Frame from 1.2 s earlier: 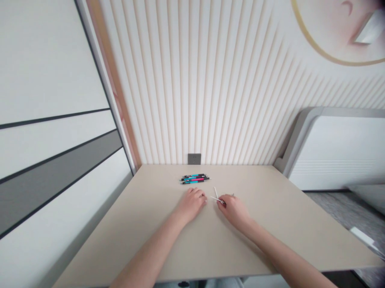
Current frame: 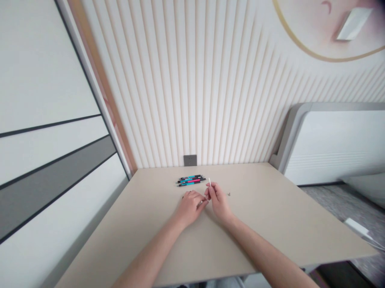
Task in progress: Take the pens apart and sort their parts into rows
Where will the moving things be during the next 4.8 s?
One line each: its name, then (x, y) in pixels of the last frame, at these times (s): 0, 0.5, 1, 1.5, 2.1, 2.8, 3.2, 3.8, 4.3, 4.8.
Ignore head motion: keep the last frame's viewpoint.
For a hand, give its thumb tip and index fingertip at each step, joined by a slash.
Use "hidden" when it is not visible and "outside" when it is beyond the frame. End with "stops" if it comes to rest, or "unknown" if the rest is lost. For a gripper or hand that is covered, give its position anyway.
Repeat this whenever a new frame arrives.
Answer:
white ink refill: (210, 185) (207, 182) (216, 175) (217, 179) (216, 195) (212, 196) stops
black pen grip section: (202, 202) (205, 196) (206, 195) (203, 194) (203, 195) (201, 194) (203, 196) (202, 198) (202, 198) (199, 194)
left hand: (207, 202)/(207, 202) (205, 199)/(206, 198) (204, 201)/(205, 200) (202, 200)/(203, 200) (202, 200)/(203, 200) (200, 200)/(202, 199) (201, 202)/(203, 200) (199, 199)/(200, 197) (198, 197)/(198, 197) (194, 195)/(194, 196)
right hand: (211, 187)/(206, 187) (206, 188)/(203, 188) (215, 179)/(211, 180) (216, 183)/(215, 183) (217, 188)/(215, 190) (217, 198)/(213, 198) (209, 196)/(206, 192) (205, 199)/(203, 199) (205, 200)/(203, 203) (226, 189)/(224, 189)

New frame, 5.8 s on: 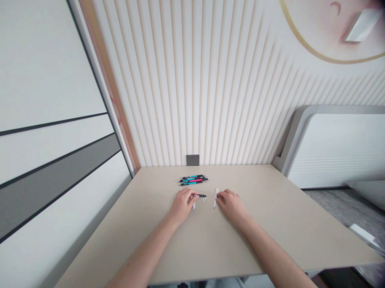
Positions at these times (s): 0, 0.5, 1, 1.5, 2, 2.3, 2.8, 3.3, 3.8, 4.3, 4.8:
black pen grip section: (202, 196) (202, 196) (202, 196) (202, 196) (202, 195) (204, 200) (207, 200) (211, 193) (209, 197) (195, 193) (189, 196)
left hand: (198, 196)/(197, 197) (198, 197)/(197, 197) (198, 197)/(197, 197) (198, 197)/(197, 197) (198, 197)/(197, 197) (201, 199)/(201, 199) (201, 200)/(201, 203) (188, 188)/(189, 192) (178, 188)/(179, 189) (187, 194)/(189, 197) (184, 193)/(185, 197)
right hand: (219, 198)/(217, 198) (221, 197)/(219, 198) (222, 196)/(220, 196) (215, 200)/(213, 200) (215, 199)/(212, 199) (208, 202)/(203, 201) (208, 202)/(204, 201) (213, 198)/(210, 191) (210, 197)/(211, 193) (193, 189)/(194, 187) (189, 195)/(189, 193)

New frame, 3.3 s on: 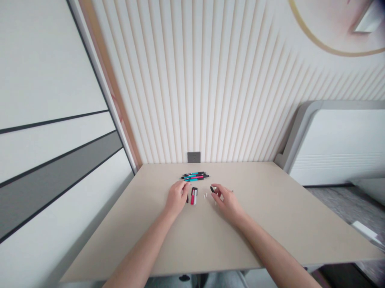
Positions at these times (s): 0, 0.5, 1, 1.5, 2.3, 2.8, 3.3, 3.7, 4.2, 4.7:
black pen grip section: (213, 190) (210, 193) (197, 189) (190, 192) (186, 197) stops
left hand: (189, 185)/(191, 188) (180, 185)/(180, 185) (189, 190)/(190, 193) (185, 189)/(187, 193) (179, 185)/(180, 187) (188, 189)/(189, 192) (188, 188)/(192, 190) (189, 194)/(192, 195) (190, 196)/(193, 195) (188, 199)/(193, 196)
right hand: (214, 194)/(211, 187) (212, 193)/(213, 189) (195, 185)/(196, 184) (190, 191)/(191, 189) (185, 195)/(186, 191) (191, 190)/(187, 186) (199, 188)/(193, 187) (236, 182)/(235, 181) (238, 192)/(238, 192) (238, 192)/(236, 189)

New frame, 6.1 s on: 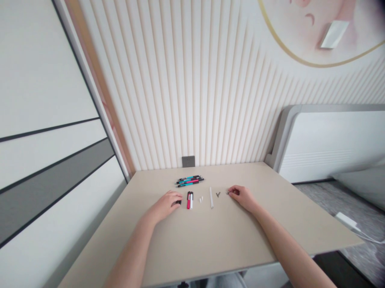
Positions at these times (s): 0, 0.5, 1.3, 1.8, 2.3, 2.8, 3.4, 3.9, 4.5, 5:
red and black pen: (191, 182) (191, 182) (191, 182) (198, 179) (196, 189) stops
left hand: (180, 204)/(185, 202) (180, 203)/(184, 200) (180, 206)/(183, 204) (180, 206)/(183, 201) (182, 196)/(184, 188) (182, 194)/(180, 194) (185, 197)/(186, 198) (184, 195)/(186, 196) stops
right hand: (231, 194)/(229, 193) (233, 191)/(230, 188) (205, 179)/(205, 182) (212, 183)/(209, 183) (211, 191)/(208, 192) (212, 192)/(209, 199) (212, 191)/(210, 198) (211, 190)/(208, 193) stops

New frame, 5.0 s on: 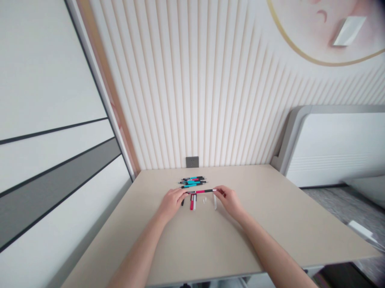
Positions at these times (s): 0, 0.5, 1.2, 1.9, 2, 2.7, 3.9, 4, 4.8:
silver pen tip: (215, 190) (215, 190) (235, 193) stops
right hand: (215, 191)/(213, 192) (216, 190)/(213, 189) (237, 192)/(238, 197) (235, 193)/(236, 195) (234, 194)/(234, 195) (233, 197)/(233, 199) (238, 194)/(236, 194) (239, 194)/(234, 192) (239, 190)/(235, 189)

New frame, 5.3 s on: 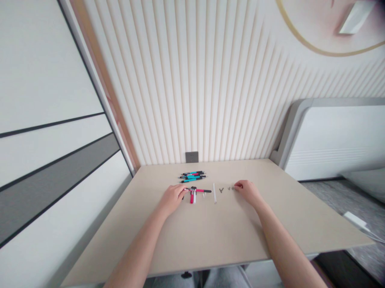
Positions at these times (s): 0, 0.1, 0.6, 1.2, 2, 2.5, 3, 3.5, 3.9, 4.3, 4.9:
left hand: (187, 190)/(189, 191) (187, 190)/(189, 191) (187, 190)/(189, 192) (187, 190)/(189, 191) (187, 190)/(190, 189) (185, 187)/(188, 185) (188, 192)/(191, 192) (188, 193)/(191, 196) (186, 192)/(191, 189) (189, 195)/(189, 200) (188, 192)/(188, 197)
right hand: (236, 187)/(235, 188) (236, 188)/(234, 189) (238, 189)/(235, 187) (239, 189)/(235, 187) (239, 189)/(235, 185) (209, 194)/(206, 192) (212, 191)/(210, 196) (213, 193)/(209, 193) (211, 192)/(207, 195) (213, 191)/(212, 195) (211, 193)/(209, 190)

